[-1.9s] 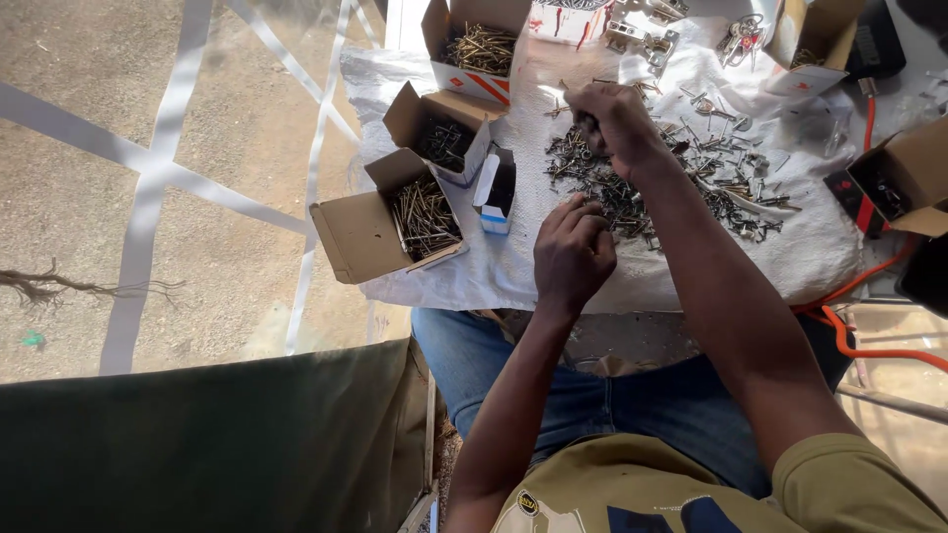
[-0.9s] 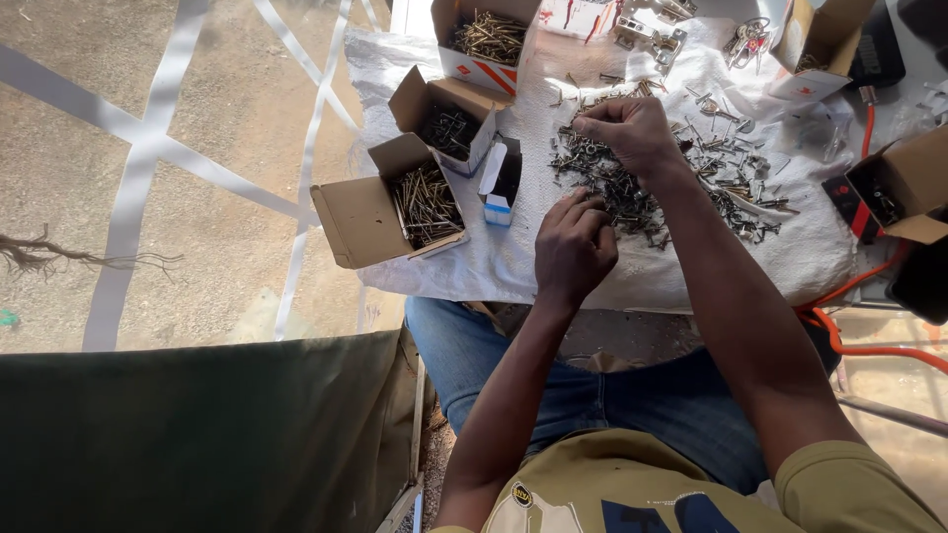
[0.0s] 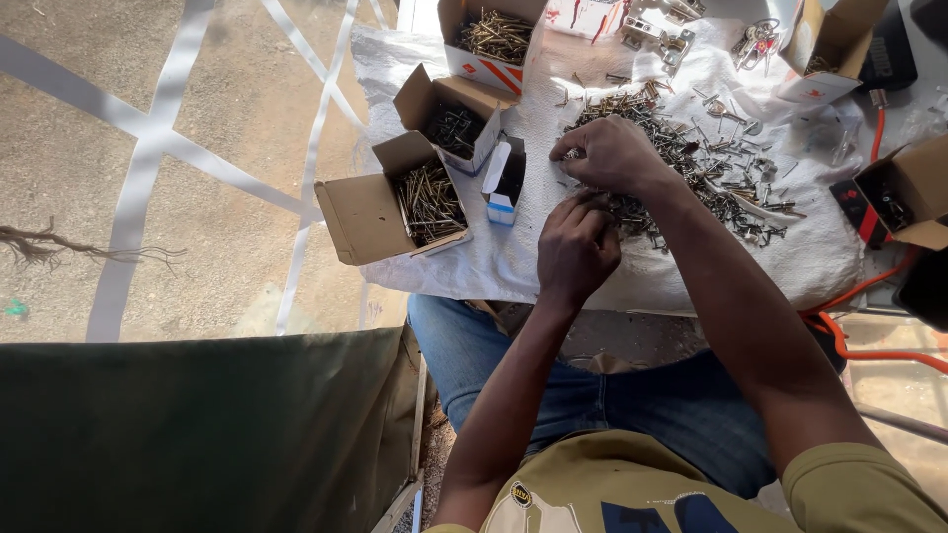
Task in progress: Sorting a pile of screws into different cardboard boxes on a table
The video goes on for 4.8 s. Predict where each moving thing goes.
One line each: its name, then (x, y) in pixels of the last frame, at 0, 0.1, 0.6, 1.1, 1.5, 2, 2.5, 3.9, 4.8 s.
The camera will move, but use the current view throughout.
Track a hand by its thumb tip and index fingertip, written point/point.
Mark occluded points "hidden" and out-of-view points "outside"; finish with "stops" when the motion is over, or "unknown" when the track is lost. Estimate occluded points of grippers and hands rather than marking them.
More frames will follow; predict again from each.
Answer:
handful of small black screws: hidden hidden hidden (623, 141) (638, 143) (656, 145) hidden hidden hidden
right hand: (563, 163)/(555, 160) (564, 163)/(553, 159) (561, 158)/(558, 155) (602, 120)/(601, 125) (598, 158)/(586, 150) (639, 113)/(631, 119) (595, 155)/(582, 150) (574, 159)/(566, 153) (589, 168)/(581, 163)

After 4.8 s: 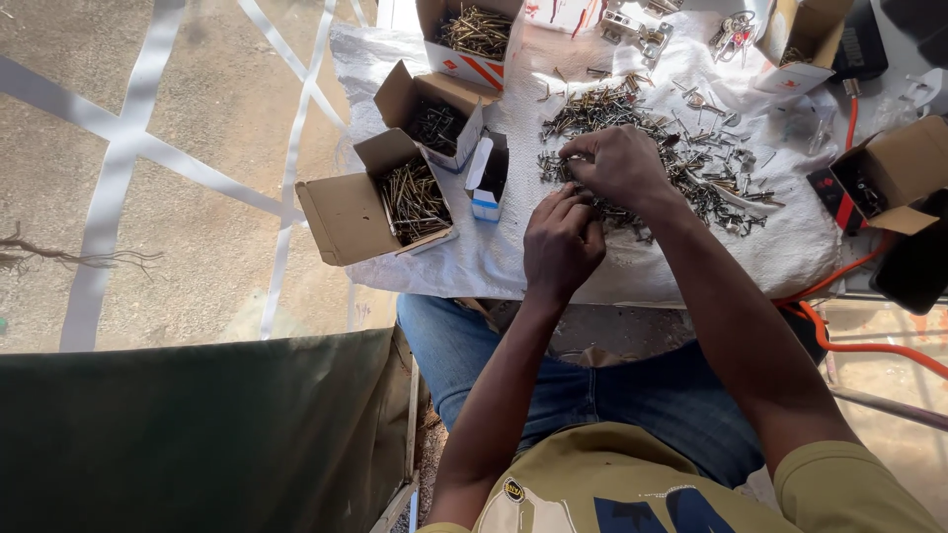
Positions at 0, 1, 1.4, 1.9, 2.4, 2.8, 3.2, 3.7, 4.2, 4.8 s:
left hand: (590, 214)/(596, 209) (577, 211)/(580, 183) (564, 216)/(569, 196) (561, 215)/(568, 205) (565, 216)/(570, 205) (567, 218)/(572, 208) (566, 218)/(571, 208) (567, 218)/(566, 202) (567, 220)/(569, 209) (577, 213)/(567, 210)
right hand: (572, 163)/(564, 158) (564, 165)/(562, 159) (572, 182)/(561, 173) (570, 188)/(564, 177) (583, 162)/(584, 155) (563, 145)/(562, 144) (574, 135)/(566, 135) (547, 156)/(544, 151) (575, 122)/(567, 130) (539, 162)/(539, 158)

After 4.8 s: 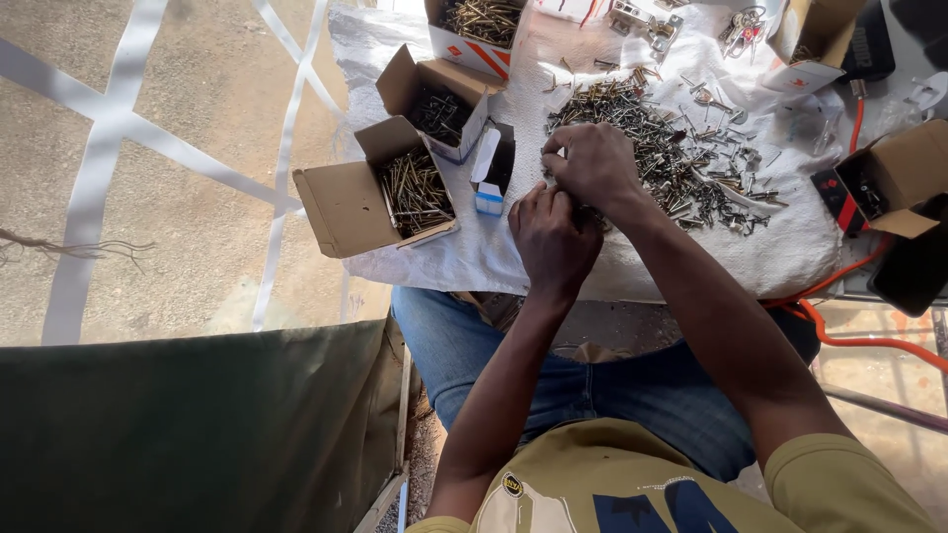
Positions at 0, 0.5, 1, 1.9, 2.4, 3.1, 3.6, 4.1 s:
handful of small black screws: (609, 142) (616, 141) (633, 140) (667, 138) hidden hidden (699, 229) (718, 232)
left hand: (582, 209)/(573, 205) (573, 215)/(575, 205) (574, 216)/(574, 199) (563, 219)/(572, 200) (550, 212)/(561, 199) (590, 209)/(589, 204) (594, 221)/(592, 214) (581, 199)/(576, 198)
right hand: (544, 155)/(544, 151) (598, 105)/(594, 115) (548, 134)/(536, 125) (675, 97)/(662, 116) (599, 206)/(599, 199) (633, 177)/(629, 173) (691, 193)/(675, 188) (725, 189)/(707, 205)

